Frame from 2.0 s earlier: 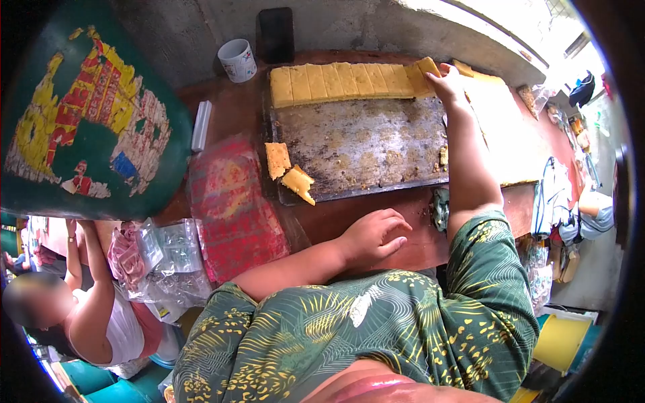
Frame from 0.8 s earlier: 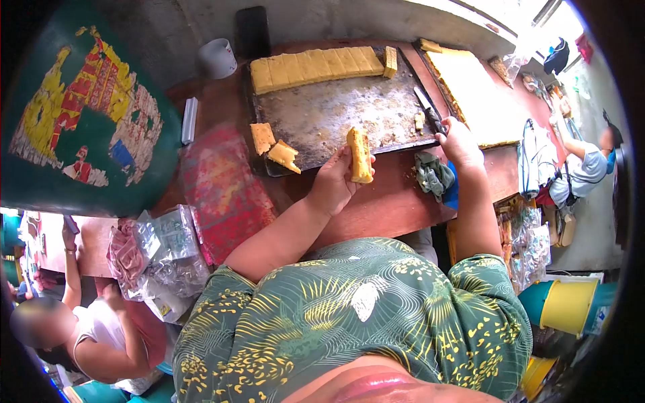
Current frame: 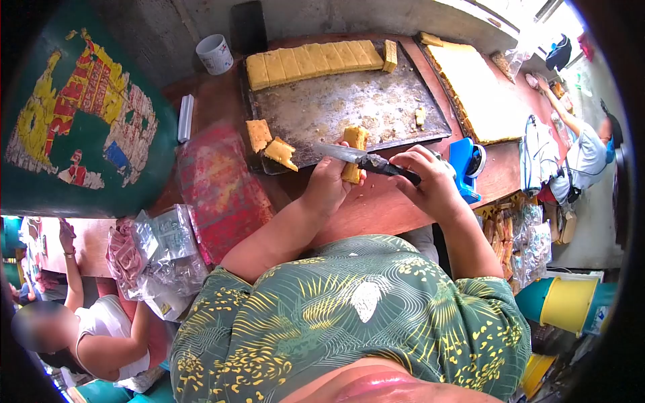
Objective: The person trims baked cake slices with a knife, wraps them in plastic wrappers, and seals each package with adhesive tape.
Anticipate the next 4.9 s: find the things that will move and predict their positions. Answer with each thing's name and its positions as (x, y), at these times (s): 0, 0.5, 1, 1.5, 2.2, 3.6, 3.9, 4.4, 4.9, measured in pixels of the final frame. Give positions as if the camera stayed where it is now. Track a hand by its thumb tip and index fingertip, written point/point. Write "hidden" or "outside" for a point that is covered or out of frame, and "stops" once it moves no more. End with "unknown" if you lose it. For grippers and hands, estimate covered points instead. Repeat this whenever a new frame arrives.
yellow cake slice: (353, 154) (352, 154) (352, 154) (353, 154) (355, 151) (348, 147) (338, 147) (341, 151) (343, 153)
black-handled knife: (367, 161) (383, 151) (379, 154) (390, 150) (410, 150) (393, 142) (382, 151) (390, 169) (393, 160)
left hand: (340, 145)/(355, 143) (337, 142)/(353, 143) (340, 144)/(355, 140) (339, 142)/(353, 141) (353, 153)/(351, 134) (343, 149)/(346, 128) (312, 136)/(345, 126) (320, 135)/(351, 129) (324, 137)/(355, 132)
right hand: (393, 181)/(394, 162) (406, 172)/(407, 155) (404, 173)/(405, 158) (412, 171)/(415, 155) (416, 166)/(417, 152) (410, 166)/(404, 157) (404, 174)/(404, 157) (415, 187)/(415, 168) (414, 181)/(415, 163)

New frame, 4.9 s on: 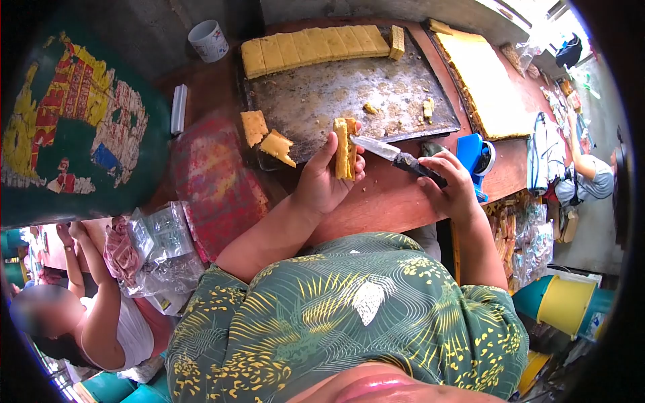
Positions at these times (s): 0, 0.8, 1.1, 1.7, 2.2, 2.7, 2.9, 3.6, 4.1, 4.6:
yellow cake slice: (345, 149) (329, 171) (258, 203) (261, 242) (324, 236) (414, 180) (407, 184) (403, 187) stops
black-handled knife: (398, 156) (402, 106) stops
left hand: (324, 132)/(359, 126) (320, 162)/(333, 151) (248, 201)/(256, 177) (250, 242)/(262, 220) (306, 248)/(326, 225) (266, 257)/(262, 236) (291, 259)/(282, 237) (290, 258)/(282, 236) (290, 255)/(284, 239) (274, 258)/(264, 258)
right hand: (420, 181)/(422, 162) (422, 131)/(428, 118) (303, 255)/(282, 230) (361, 233)/(367, 191) (320, 250)/(334, 219) (413, 192)/(416, 169) (409, 194)/(411, 170) (406, 197)/(406, 172) stops

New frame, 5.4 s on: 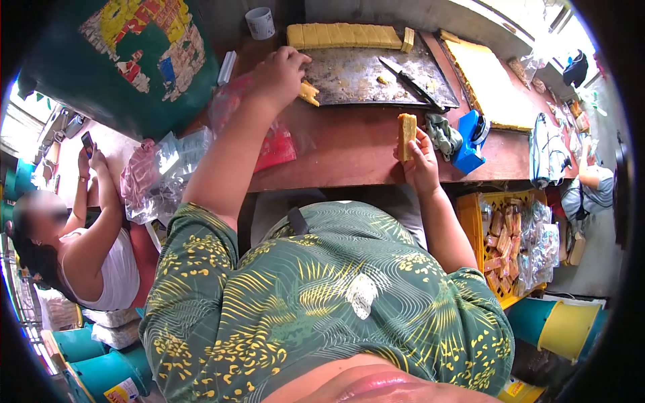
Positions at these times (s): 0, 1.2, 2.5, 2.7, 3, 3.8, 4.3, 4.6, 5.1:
yellow cake slice: (407, 137) (412, 138) (408, 139) (383, 138) (376, 144) stops
clear plastic wrapper with red print: (252, 96) (256, 115) (365, 155) (359, 155) (360, 156) (371, 145) (366, 145) (367, 146) (368, 155)
left hand: (306, 65)/(305, 59) (266, 121)/(255, 120) (346, 169)/(340, 135) (344, 174)/(334, 140) (343, 175)/(333, 140) (361, 121)/(361, 109) (347, 125)/(341, 119) (340, 130)/(332, 119) (342, 130)/(334, 116)
right hand: (412, 143)/(410, 125) (415, 143)/(409, 127) (403, 150)/(407, 125) (382, 155)/(374, 125) (374, 160)/(365, 133) (390, 165)/(390, 158) (386, 161)/(389, 158) (389, 164)/(389, 160) (392, 190)/(392, 186)

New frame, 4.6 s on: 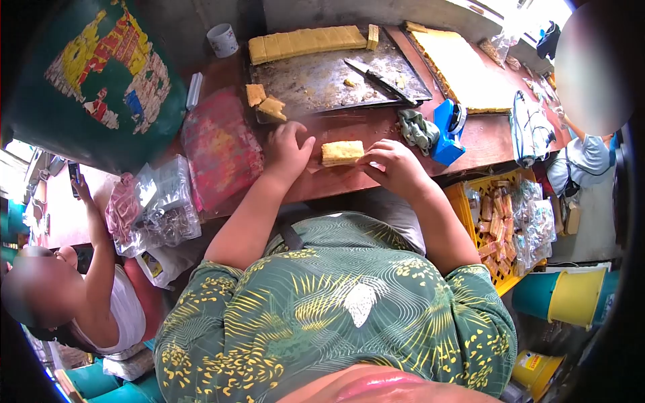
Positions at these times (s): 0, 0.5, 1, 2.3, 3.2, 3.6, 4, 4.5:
yellow cake slice: (343, 152) (343, 152) (343, 152) (347, 163) (347, 166) (345, 170) (346, 163) (354, 162)
clear plastic wrapper with red print: (340, 153) (342, 162) (347, 158) (347, 163) (347, 167) (347, 172) (346, 164) (349, 164)
left hand: (311, 141)/(302, 131) (313, 140)/(304, 127) (329, 141)/(324, 127) (327, 158)/(329, 133) (316, 167)/(310, 166) (316, 187)/(322, 182) (335, 181)/(322, 156) (348, 187)/(350, 151)
right hand: (364, 170)/(363, 165) (370, 196)/(370, 191) (374, 196)/(371, 190) (362, 159)/(367, 150) (374, 166)/(380, 163) (374, 181)/(368, 176) (360, 194)/(366, 171) (356, 190)/(351, 184)

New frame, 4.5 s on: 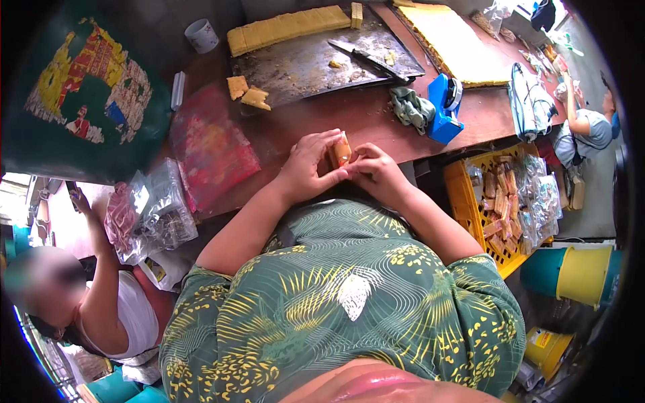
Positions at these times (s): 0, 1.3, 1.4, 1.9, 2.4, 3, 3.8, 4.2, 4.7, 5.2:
yellow cake slice: (357, 15) (357, 15) (357, 15) (357, 15) (357, 15) (357, 15) (347, 79) (331, 108) (324, 108) (322, 108)
black-handled knife: (366, 59) (366, 59) (366, 59) (366, 59) (366, 59) (366, 59) (366, 59) (364, 59) (370, 54) (354, 110)
left hand: (341, 174)/(340, 136) (347, 176)/(341, 140) (345, 176)/(340, 139) (328, 128)/(328, 104) (329, 130)/(329, 128) (327, 129)/(332, 121) (327, 108)/(328, 98) (331, 102)/(334, 92) (308, 92)/(328, 88) (301, 96)/(321, 94)
right hand: (350, 177)/(343, 171) (359, 185)/(362, 177) (343, 177)/(347, 168) (340, 175)/(335, 130) (522, 159)/(528, 143) (354, 18)/(365, 13) (356, 77)/(354, 67) (371, 74)/(375, 62) (381, 69)/(381, 57) (377, 123)/(370, 105)

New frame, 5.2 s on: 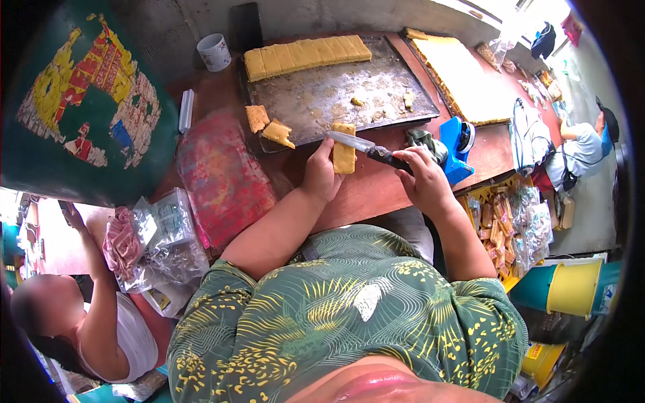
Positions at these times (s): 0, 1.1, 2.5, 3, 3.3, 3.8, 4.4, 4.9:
yellow cake slice: (344, 148) (343, 148) (343, 148) (342, 148) (342, 148) (343, 149) (354, 152) (358, 150)
black-handled knife: (372, 150) (381, 148) (379, 163) (379, 165) (387, 169) (384, 164) (379, 158) (375, 164)
left hand: (325, 135)/(345, 134) (327, 134)/(346, 134) (327, 134)/(347, 130) (327, 134)/(346, 130) (326, 135)/(343, 126) (328, 135)/(345, 126) (357, 151)/(355, 127) (365, 160)/(362, 132)
right hand: (402, 171)/(398, 154) (408, 169)/(405, 152) (405, 181)/(402, 164) (405, 183)/(402, 166) (414, 187)/(411, 170) (410, 184)/(408, 168) (405, 179)/(401, 161) (405, 180)/(400, 164)

